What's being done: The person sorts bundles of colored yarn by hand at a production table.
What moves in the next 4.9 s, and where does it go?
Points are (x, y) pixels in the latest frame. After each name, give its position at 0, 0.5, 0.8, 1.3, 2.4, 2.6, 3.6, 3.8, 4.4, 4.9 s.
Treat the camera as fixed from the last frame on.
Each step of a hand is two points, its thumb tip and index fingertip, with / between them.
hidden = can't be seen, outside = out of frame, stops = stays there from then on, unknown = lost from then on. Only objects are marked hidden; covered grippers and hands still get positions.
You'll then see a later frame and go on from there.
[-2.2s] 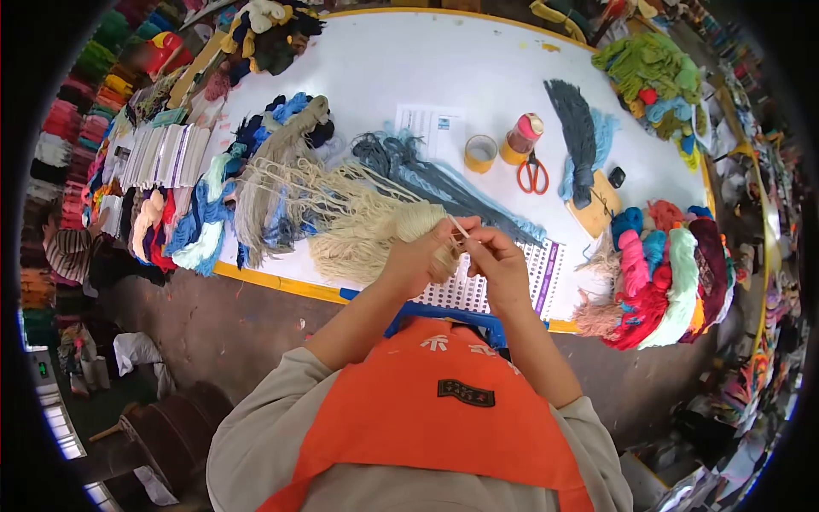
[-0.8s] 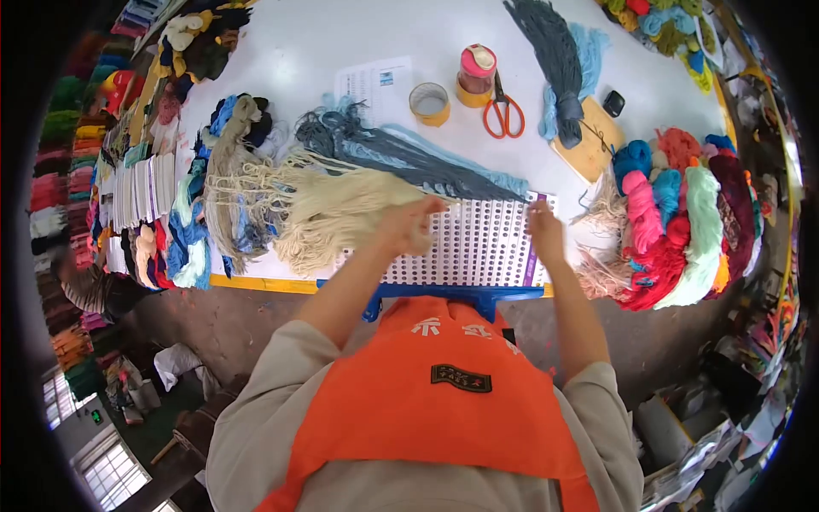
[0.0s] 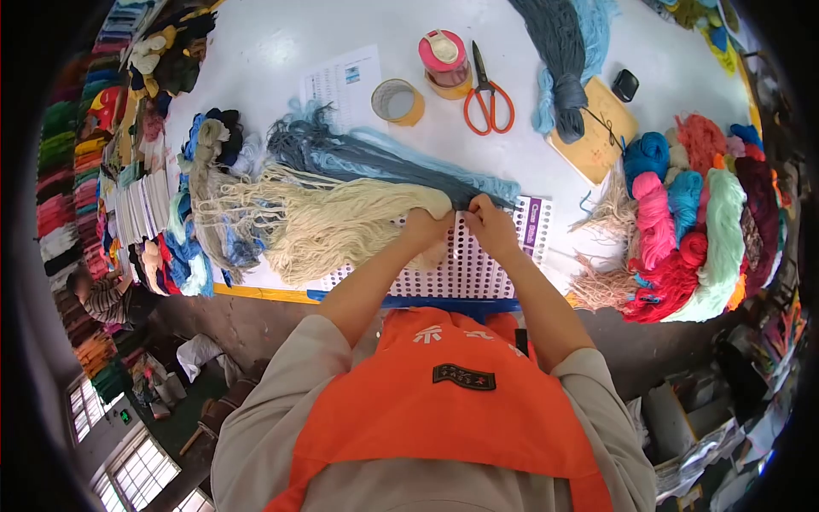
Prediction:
cream yarn bundle: (358, 218) (360, 220) (328, 214) (274, 302) (304, 268) (299, 271) (371, 219) (374, 218) (338, 220) (281, 309)
left hand: (450, 215)/(445, 215) (451, 225)/(442, 227) (289, 179)/(295, 182) (309, 292)/(358, 256) (239, 247)/(243, 247) (278, 242)/(285, 226) (461, 212)/(461, 215) (466, 223)/(473, 222) (291, 171)/(295, 173) (321, 295)/(358, 271)
right hand: (468, 214)/(475, 208) (466, 224)/(472, 217) (462, 222)/(473, 218) (362, 296)/(364, 285) (648, 310)/(643, 309) (659, 300)/(658, 290) (484, 215)/(490, 212) (482, 219)/(488, 216) (475, 222)/(487, 218) (388, 281)/(391, 266)

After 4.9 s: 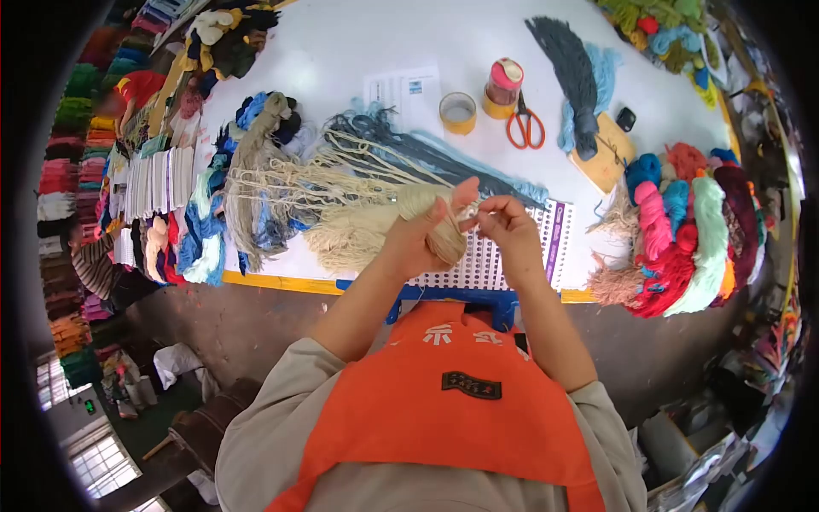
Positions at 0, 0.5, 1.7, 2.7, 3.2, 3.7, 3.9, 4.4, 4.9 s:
cream yarn bundle: (384, 223) (342, 264) (351, 249) (402, 206) (439, 205) (450, 199) (451, 199) (456, 194) (450, 207)
left hand: (441, 202)/(468, 193) (412, 246)/(457, 230) (434, 238)/(470, 220) (463, 201)/(469, 200) (519, 213)/(511, 221) (521, 205)/(515, 213) (522, 209)/(517, 218) (518, 201)/(521, 204) (469, 181)/(470, 185)
right hand: (479, 217)/(481, 206) (440, 256)/(440, 253) (448, 243)/(447, 240) (588, 228)/(586, 225) (533, 210)/(533, 210) (534, 209)/(534, 208) (534, 210)/(535, 209) (534, 212)/(537, 209) (526, 217)/(533, 215)

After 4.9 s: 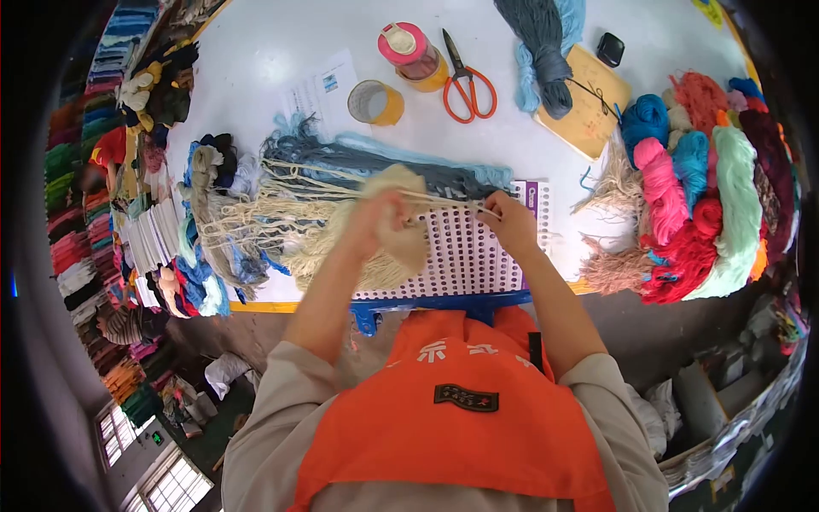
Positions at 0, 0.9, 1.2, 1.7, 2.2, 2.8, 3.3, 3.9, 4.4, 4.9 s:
cream yarn bundle: (377, 233) (265, 353) (258, 365) (253, 372) (272, 343) (326, 248) (362, 228) (382, 220) (384, 213) (386, 213)
left hand: (395, 195)/(397, 199) (294, 356)/(323, 329) (289, 374)/(321, 355) (286, 384)/(311, 370) (327, 342)/(346, 323) (238, 251)/(238, 256) (463, 207)/(470, 210) (487, 206)/(485, 212) (469, 192)/(471, 198) (470, 195)/(471, 204)
right hand: (481, 217)/(491, 210) (330, 358)/(330, 354) (311, 380)/(311, 374) (311, 392)/(308, 387) (349, 359)/(347, 355) (713, 284)/(709, 285) (505, 209)/(507, 206) (502, 204)/(506, 200) stops

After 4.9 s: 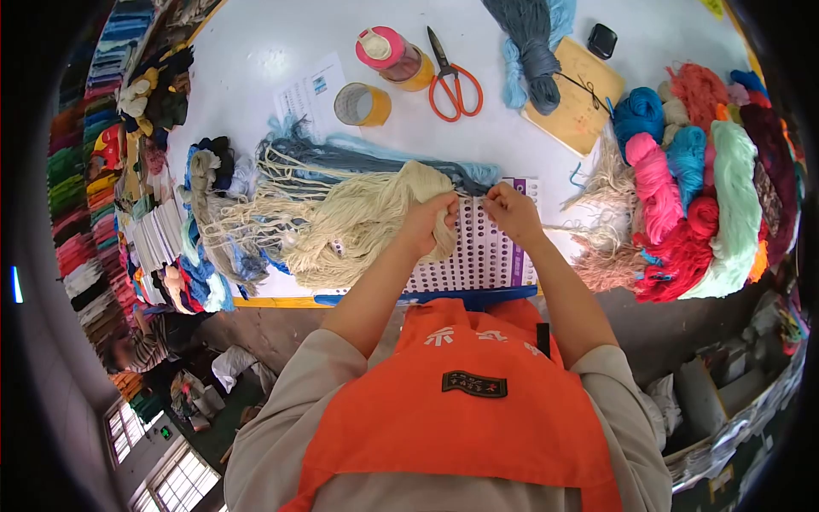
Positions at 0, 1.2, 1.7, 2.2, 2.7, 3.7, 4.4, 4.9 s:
cream yarn bundle: (371, 215) (373, 215) (367, 215) (372, 213) (370, 212) (310, 224) (263, 322) (260, 343)
left hand: (453, 195)/(455, 204) (447, 197)/(447, 197) (437, 189)/(439, 192) (448, 187)/(447, 191) (444, 203)/(456, 199) (251, 197)/(253, 188) (271, 316)/(282, 313) (276, 339)/(287, 333)

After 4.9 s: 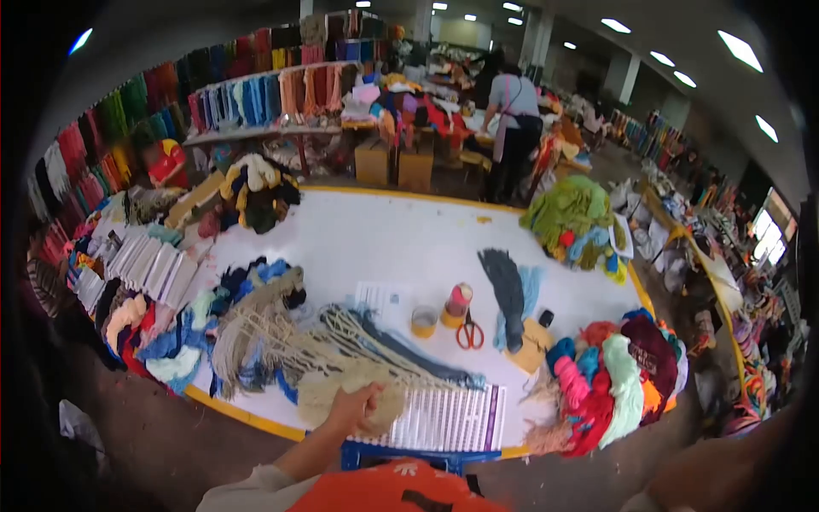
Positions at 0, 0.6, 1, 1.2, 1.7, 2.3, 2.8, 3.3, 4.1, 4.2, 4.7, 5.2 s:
cream yarn bundle: (343, 394) (339, 390) (350, 388) (351, 393) (380, 397) (381, 395) (379, 396) (392, 391) (406, 378) (411, 376) (428, 379) (441, 372)
left hand: (376, 390)/(381, 393) (378, 389)/(382, 395) (402, 389)/(406, 394) (409, 379)/(423, 379) (437, 388)/(455, 377) (432, 380)/(452, 380) (434, 384)/(454, 380) (447, 384)/(459, 378) (457, 379)/(459, 382) (473, 383)/(473, 387) (481, 389)/(479, 394) (487, 385)/(488, 386)
right hand: (634, 260)/(642, 247) (516, 343)/(520, 332) (518, 371)/(521, 360) (522, 388)/(524, 377) (443, 395)/(443, 390) (454, 391)/(451, 390) (449, 393)/(447, 394) (455, 390)/(452, 388) (517, 389)/(515, 391) (496, 388)/(496, 389) stops

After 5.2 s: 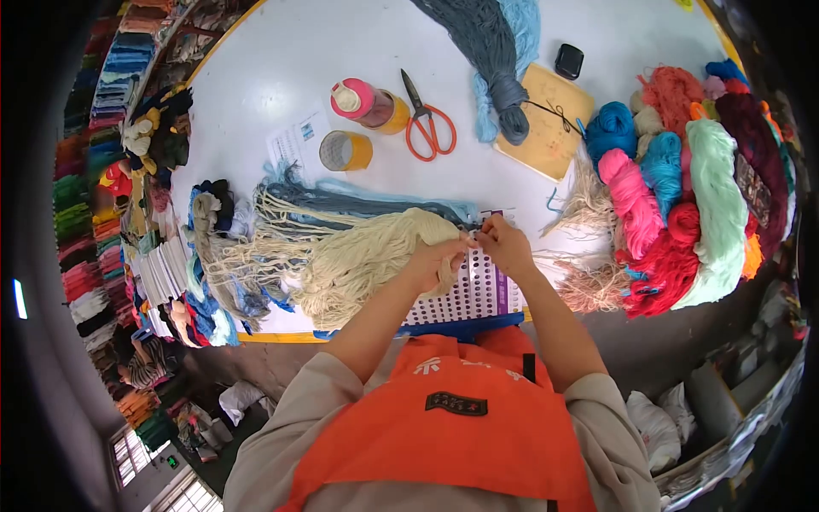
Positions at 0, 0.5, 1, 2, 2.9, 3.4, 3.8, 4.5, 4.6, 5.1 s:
cream yarn bundle: (374, 253) (372, 252) (298, 307) (260, 400) (275, 375) (319, 303) (361, 264) (382, 252) stops
left hand: (464, 242)/(469, 241) (363, 225)/(365, 224) (317, 293)/(337, 271) (278, 408)/(312, 393) (314, 372)/(331, 357) (249, 291)/(256, 281) (457, 241)/(466, 244) (479, 236)/(474, 247) (472, 235)/(468, 243) (483, 251)/(482, 247)
right hand: (481, 236)/(487, 232) (473, 244)/(485, 236) (440, 259)/(450, 246) (305, 411)/(307, 406) (333, 386)/(332, 381) (697, 338)/(695, 334) (497, 239)/(499, 236) (494, 233)/(500, 229) (492, 234)/(497, 232) (488, 245)/(494, 233)

